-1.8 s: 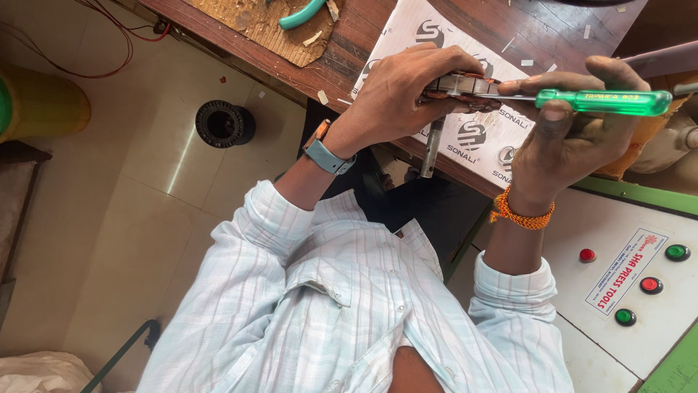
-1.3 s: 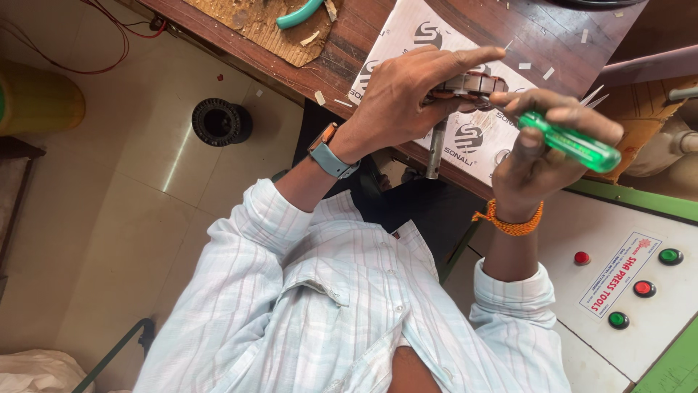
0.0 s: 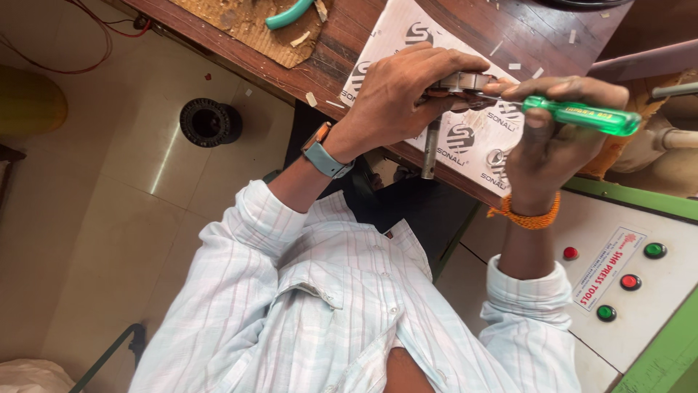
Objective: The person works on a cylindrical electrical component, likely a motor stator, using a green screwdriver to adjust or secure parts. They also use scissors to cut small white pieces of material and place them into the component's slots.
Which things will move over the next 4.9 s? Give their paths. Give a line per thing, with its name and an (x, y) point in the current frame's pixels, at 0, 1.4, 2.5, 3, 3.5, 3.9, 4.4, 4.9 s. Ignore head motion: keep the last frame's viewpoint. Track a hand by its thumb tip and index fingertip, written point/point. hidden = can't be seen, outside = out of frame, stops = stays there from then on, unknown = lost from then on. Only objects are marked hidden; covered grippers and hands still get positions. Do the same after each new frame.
motor stator with copper windings and shaft: (456, 88) (466, 86) (458, 79) (445, 60) (451, 83) (451, 86) (439, 91) (444, 89)
green screwdriver: (551, 109) (583, 104) (527, 59) (540, 37) stops
left hand: (467, 109)/(481, 61) (456, 104)/(490, 53) (451, 93)/(477, 56) (442, 74)/(461, 31) (448, 99)/(474, 52) (451, 100)/(477, 64) (445, 99)/(458, 70) (448, 102)/(463, 71)
right hand: (537, 108)/(563, 84) (557, 108)/(567, 87) (523, 55)/(545, 38) (464, 88)/(470, 58) (478, 96)/(478, 90) (468, 98)/(477, 100) (450, 94)/(464, 102) (454, 94)/(466, 100)

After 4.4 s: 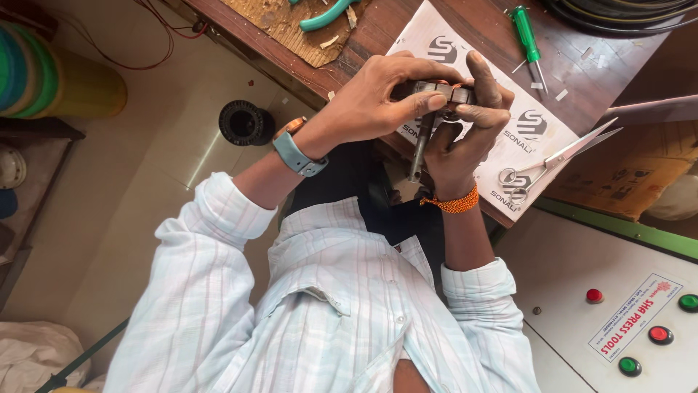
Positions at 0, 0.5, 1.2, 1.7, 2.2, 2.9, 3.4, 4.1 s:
motor stator with copper windings and shaft: (438, 96) (447, 91) (468, 94) (477, 105) (476, 97) (477, 102) (445, 140) (445, 140)
small white insulation piece: hidden hidden hidden (554, 165) (536, 138) (526, 96) (460, 40) (472, 36)
left hand: (443, 104)/(459, 76) (447, 108)/(465, 77) (460, 109)/(469, 75) (464, 121)/(478, 81) (466, 114)/(478, 75) (464, 115)/(495, 66) (456, 41)/(458, 30) (462, 39)/(465, 25)
right hand: (452, 101)/(464, 109) (457, 102)/(467, 108) (605, 375)/outside (564, 180)/(562, 175) (537, 151)/(535, 136) (531, 103)/(541, 85) (464, 44)/(470, 44) (471, 40)/(481, 45)

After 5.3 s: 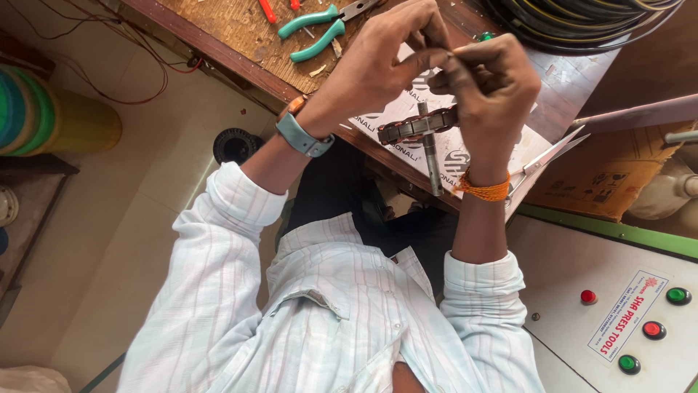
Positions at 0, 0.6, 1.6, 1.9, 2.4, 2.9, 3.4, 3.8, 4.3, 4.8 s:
motor stator with copper windings and shaft: (420, 126) (420, 126) (420, 126) (420, 126) (420, 126) (420, 126) (420, 126) (453, 128) (438, 124) (423, 114)
small white insulation piece: (450, 52) (471, 47) (464, 31) (463, 35) (476, 35) (469, 41) (504, 21) (530, 6) (516, 41) (501, 80)
left hand: (446, 58)/(438, 42) (459, 53)/(466, 43) (461, 26)/(466, 14) (459, 32)/(453, 24) (464, 42)/(478, 19) (466, 45)/(467, 29) (462, 35)/(470, 18) (458, 158)/(473, 90) (429, 151)/(433, 97) (429, 131)/(416, 58)
right hand: (451, 51)/(460, 55) (479, 46)/(488, 50) (472, 31)/(483, 35) (457, 32)/(471, 40) (487, 32)/(495, 36) (481, 37)/(486, 39) (472, 36)/(475, 37) (536, 18)/(537, 13) (530, 34)/(532, 28) (495, 90)/(505, 80)

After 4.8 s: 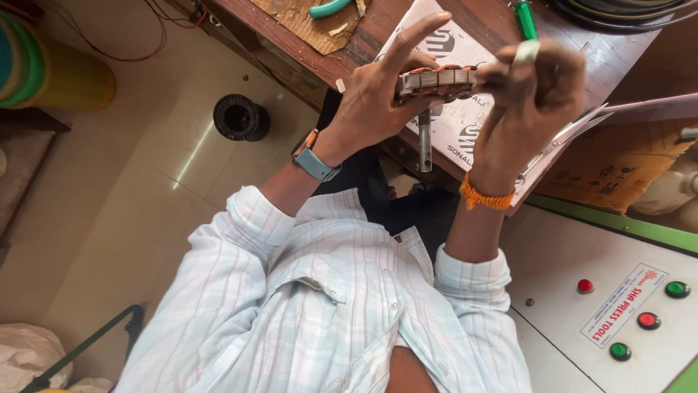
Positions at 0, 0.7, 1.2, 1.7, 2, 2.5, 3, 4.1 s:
motor stator with copper windings and shaft: (438, 84) (448, 77) (447, 78) (448, 81) (445, 82) (444, 82) (442, 73) (459, 73)
small white insulation piece: (527, 50) (472, 84) (482, 88) (473, 93) (470, 94) (468, 90) (472, 73) (468, 83)
left hand: (441, 104)/(437, 18) (455, 96)/(476, 37) (454, 91)/(473, 51) (454, 102)/(476, 61) (452, 101)/(476, 62) (455, 98)/(475, 62) (463, 96)/(473, 42) (459, 87)/(456, 64)
right hand: (519, 61)/(531, 50) (477, 82)/(483, 78) (484, 80)/(488, 81) (481, 85)/(490, 88) (477, 86)/(485, 87) (476, 87)/(481, 87) (480, 77)/(482, 66) (475, 80)/(485, 74)

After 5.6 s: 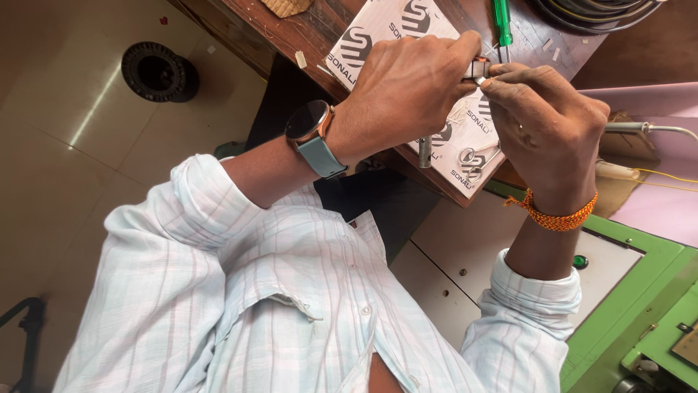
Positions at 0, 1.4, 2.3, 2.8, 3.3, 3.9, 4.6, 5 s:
motor stator with copper windings and shaft: (458, 72) (448, 73) (458, 82) (462, 84) (459, 94) (447, 115) (444, 120) (442, 123)
small white insulation piece: (480, 81) hidden hidden hidden (484, 80) (447, 128) (445, 138) (444, 141)
left hand: (470, 91)/(456, 65) (462, 77)/(447, 57) (467, 83)/(451, 64) (476, 87)/(454, 66) (467, 97)/(460, 69) (424, 130)/(458, 96) (441, 145)/(447, 99) (444, 148)/(440, 103)
right hand: (493, 88)/(494, 86) (476, 83)/(473, 71) (483, 97)/(490, 82) (489, 101)/(490, 83) (487, 107)/(493, 90) (462, 137)/(475, 98) (451, 148)/(466, 108) (450, 147)/(465, 108)

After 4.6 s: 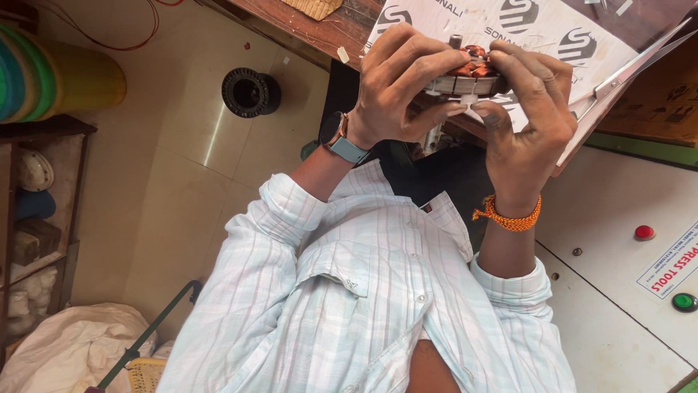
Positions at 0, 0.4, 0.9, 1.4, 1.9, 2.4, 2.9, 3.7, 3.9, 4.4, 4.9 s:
motor stator with copper windings and shaft: (465, 80) (462, 83) (463, 81) (462, 76) (463, 75) (489, 37) (485, 41) (482, 50) (483, 48) (486, 42) (489, 42)
green screwdriver: outside outside outside outside outside outside outside (593, 68) (583, 92) (585, 96) (571, 102)
left hand: (469, 109)/(463, 54) (471, 111)/(458, 60) (473, 107)/(458, 58) (473, 100)/(456, 58) (479, 95)/(459, 53) (483, 61)/(492, 15) (489, 60)/(496, 3) (488, 69)/(502, 11) (493, 63)/(505, 5) (485, 54)/(503, 2) (484, 57)/outside
right hand: (469, 113)/(496, 57) (468, 111)/(493, 58) (468, 106)/(496, 55) (471, 93)/(496, 50) (474, 84)/(489, 54) outside outside (547, 78)/(618, 19) (545, 76)/(600, 46) (553, 79)/(595, 60) (540, 82)/(579, 67)

